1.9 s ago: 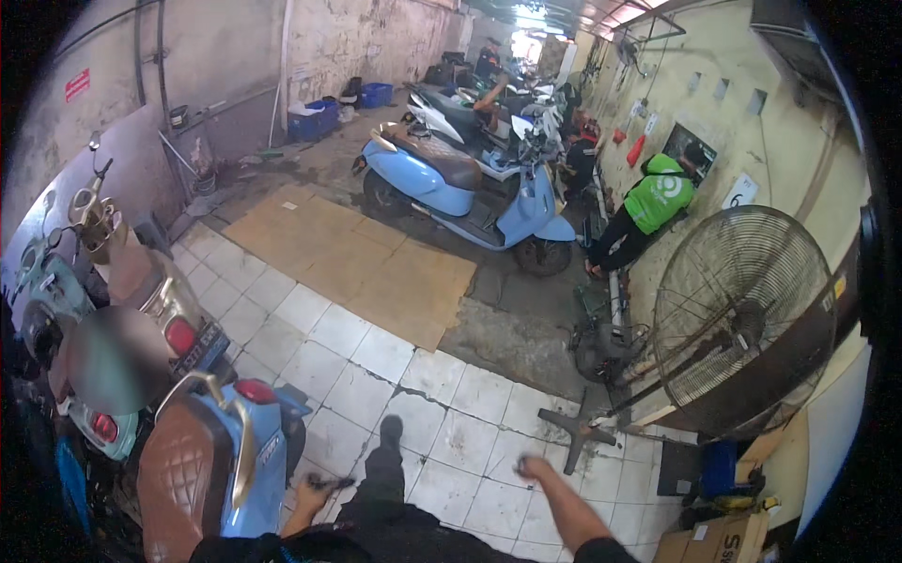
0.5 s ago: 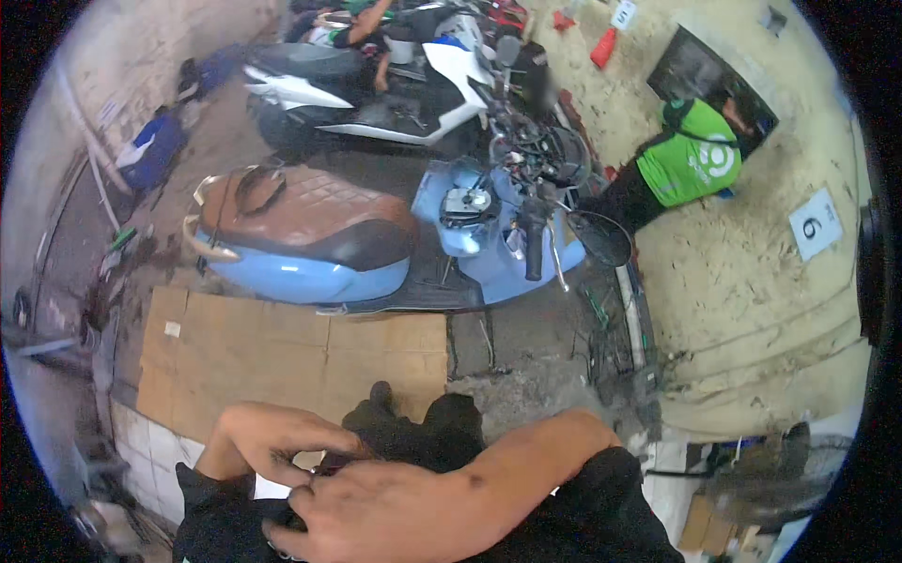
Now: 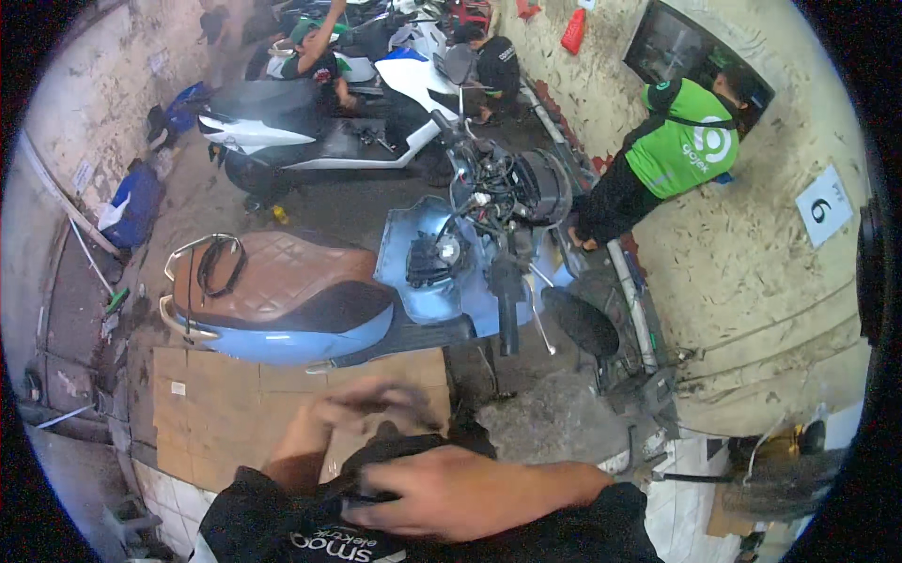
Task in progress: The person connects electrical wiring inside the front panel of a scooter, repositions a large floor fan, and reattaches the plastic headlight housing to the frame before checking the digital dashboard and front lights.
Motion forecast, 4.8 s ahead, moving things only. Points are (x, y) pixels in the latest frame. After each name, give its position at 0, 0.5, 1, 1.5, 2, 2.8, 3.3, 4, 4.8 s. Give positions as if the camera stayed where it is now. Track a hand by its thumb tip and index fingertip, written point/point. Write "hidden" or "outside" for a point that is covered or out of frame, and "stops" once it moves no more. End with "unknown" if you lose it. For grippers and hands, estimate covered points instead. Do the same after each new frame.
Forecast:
red-handled screwdriver: (303, 409) (323, 243) stops
small black electrical part with white plug: (366, 493) (546, 415) (488, 450) (463, 228) (537, 172) (479, 202) (479, 211) (488, 200) (488, 204)
left hand: (362, 431)/(416, 389) (453, 228)/(451, 218) (459, 156)/(459, 161) (448, 230)/(460, 222) (478, 207)/(477, 197) (468, 208)/(478, 192) stops
right hand: (391, 526)/(372, 514) (533, 417)/(542, 414) (482, 439)/(482, 446) (465, 230)/(467, 218) (529, 166)/(531, 168) (475, 206)/(483, 200) (477, 214)/(485, 205) (484, 199)/(495, 195) (483, 215)/(491, 210)

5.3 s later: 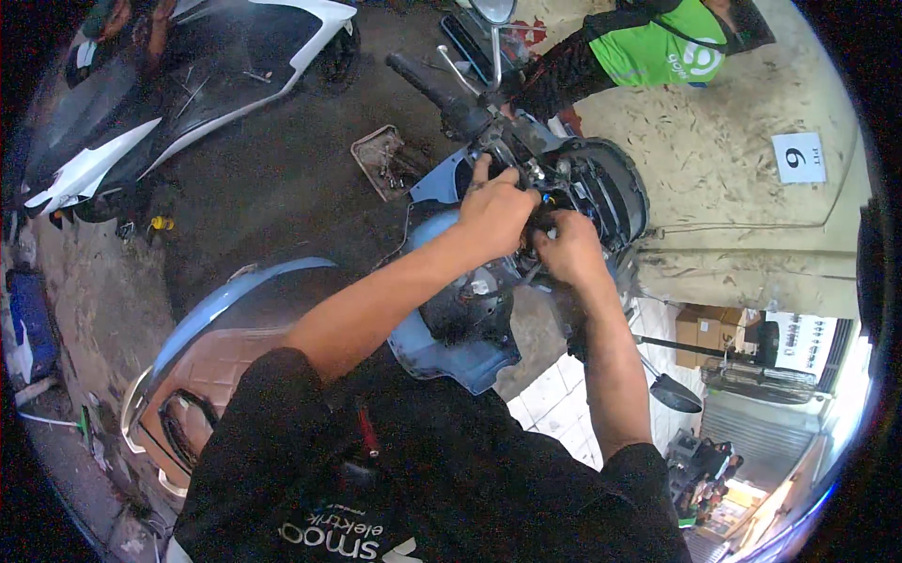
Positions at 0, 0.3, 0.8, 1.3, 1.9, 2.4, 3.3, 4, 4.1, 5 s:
small black electrical part with white plug: (544, 229) (545, 229) (532, 234) (539, 257) (553, 249) (556, 248) (537, 239) (542, 241) (542, 243) (533, 236)
left hand: (513, 232)/(528, 208) (520, 229)/(533, 207) (511, 237)/(523, 223) (498, 234)/(505, 220) (504, 233)/(506, 220) (512, 237)/(512, 222) (505, 235)/(510, 226) (507, 232)/(514, 222) (507, 234)/(513, 224) (495, 239)/(507, 225)
right hand: (537, 234)/(543, 225) (537, 236)/(545, 227) (532, 246)/(536, 242) (528, 260)/(539, 245) (553, 257)/(557, 232) (565, 263)/(569, 246) (538, 251)/(545, 242) (541, 246)/(546, 238) (538, 250)/(546, 245) (527, 251)/(533, 248)

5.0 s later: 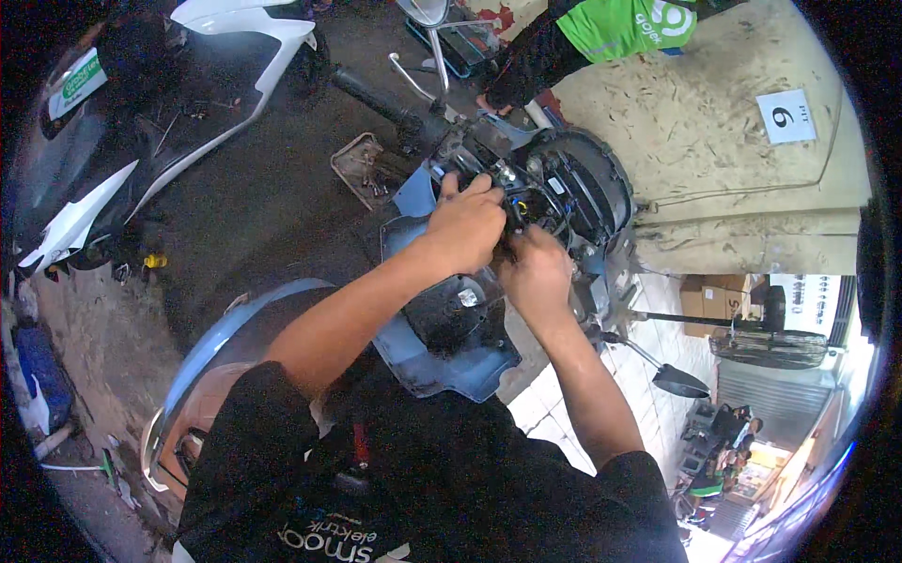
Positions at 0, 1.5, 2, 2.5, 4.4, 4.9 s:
small black electrical part with white plug: (513, 239) (510, 232) (516, 238) (514, 242) (567, 230) (534, 223)
left hand: (474, 246)/(486, 230) (488, 239)/(496, 198) (473, 227)/(489, 215) (475, 233)/(473, 213) (493, 219)/(497, 191) (502, 214)/(499, 193)
right hand: (509, 255)/(514, 252) (513, 245)/(517, 237) (519, 245)/(524, 229) (512, 247)/(519, 234) (560, 225)/(568, 218) (540, 225)/(539, 215)

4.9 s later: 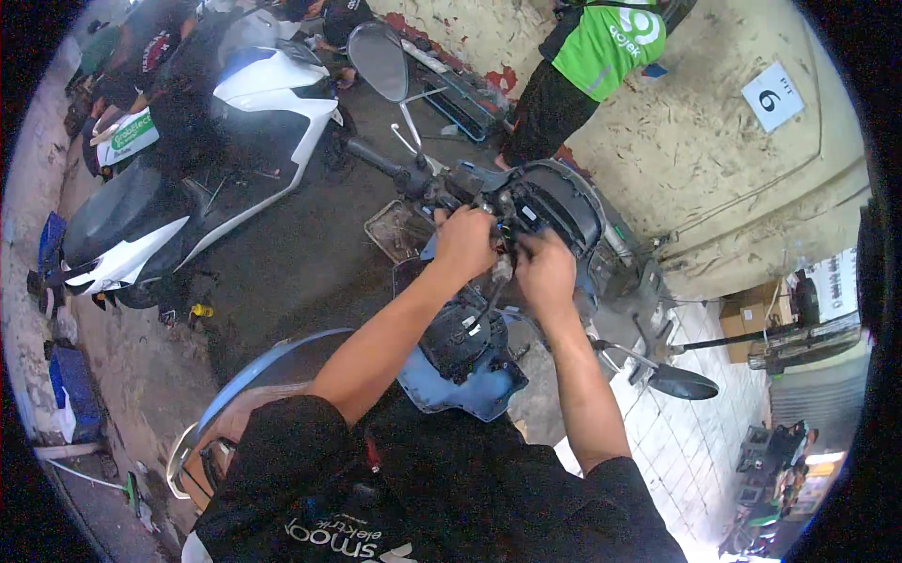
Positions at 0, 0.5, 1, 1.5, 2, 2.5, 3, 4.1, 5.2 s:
small black electrical part with white plug: (516, 249) (508, 240) (497, 229) hidden hidden hidden hidden hidden hidden
left hand: (490, 246)/(485, 229) (480, 230)/(488, 212) (475, 221)/(481, 197) (471, 214)/(484, 200) (465, 226)/(477, 206) (456, 240)/(471, 220) (446, 231)/(448, 218) (448, 220)/(446, 201) (473, 247)/(473, 226)
right hand: (520, 249)/(520, 242) (511, 247)/(515, 236) (505, 231)/(507, 203) (502, 232)/(503, 228) (506, 238)/(504, 228) (491, 265)/(495, 248) (464, 267)/(469, 260) (458, 284)/(465, 265) (556, 390)/(585, 372)

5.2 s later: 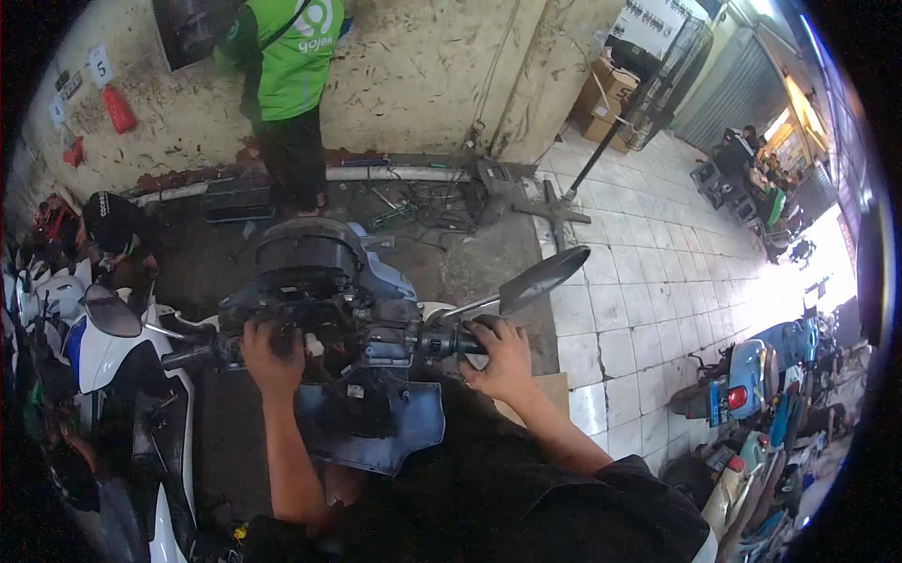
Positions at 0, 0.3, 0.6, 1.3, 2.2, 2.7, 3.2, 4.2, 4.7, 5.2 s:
large black pedestal fan: (671, 82) (671, 82) (671, 82) (671, 82) (671, 82) (671, 82) (671, 82) (671, 82) (671, 51) (669, 48)
left hand: (295, 334)/(278, 321) (276, 333)/(259, 321) (290, 319)/(270, 314) (633, 298)/(619, 280) (490, 343)/(481, 348) (602, 336)/(596, 345) (539, 317)/(541, 318) (509, 157)/(496, 156) (523, 174)/(510, 175) (512, 184)/(504, 187)
right hand: (467, 363)/(475, 327) (517, 321)/(520, 307) (542, 285)/(541, 283) (539, 266)/(536, 266) (525, 222)/(528, 227) (485, 191)/(495, 194) (494, 228)/(500, 234) (621, 164)/(616, 169) (633, 152)/(627, 153) (630, 153)/(624, 148)

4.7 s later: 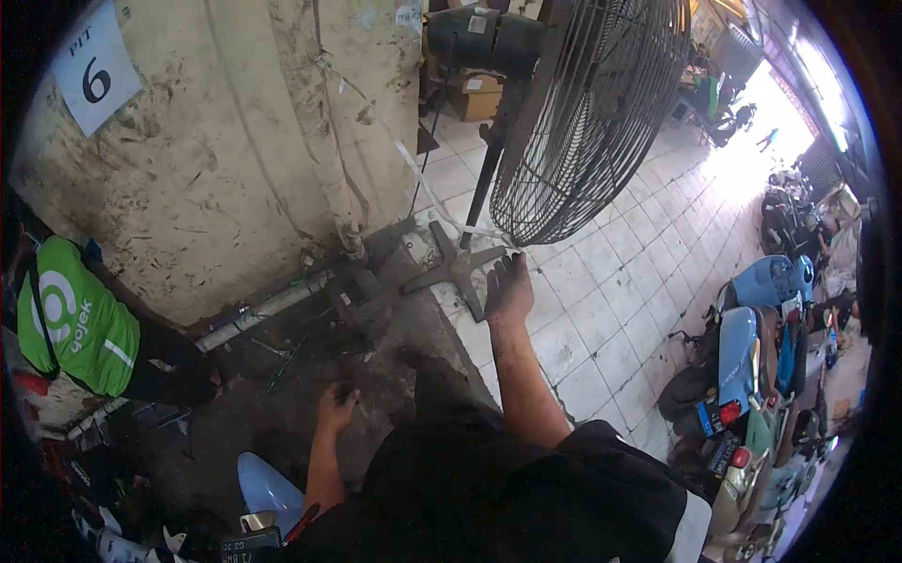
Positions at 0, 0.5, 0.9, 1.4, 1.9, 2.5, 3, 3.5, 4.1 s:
large black pedestal fan: (589, 113) (580, 106) (575, 99) (566, 98) (599, 95) (586, 93) (594, 98) (601, 84) (603, 67)
white tether strap: (414, 169) (404, 161) (406, 168) (403, 170) (433, 156) (418, 156) (445, 172) (441, 193) hidden
left hand: (357, 390)/(346, 383) (354, 397)/(348, 394) (360, 395)/(351, 391) (362, 396)/(352, 388) (363, 403)/(355, 397) (384, 261)/(370, 229) (429, 166)/(437, 140) (426, 196)/(430, 187) (492, 58)/(483, 29)
right hand: (521, 258)/(511, 251) (516, 250)/(504, 245) (507, 248)/(496, 243) (503, 249)/(493, 243) (530, 249)/(526, 244) (533, 246)/(524, 246) (539, 252)/(529, 250) (536, 253)/(532, 255) (539, 256)/(533, 255)

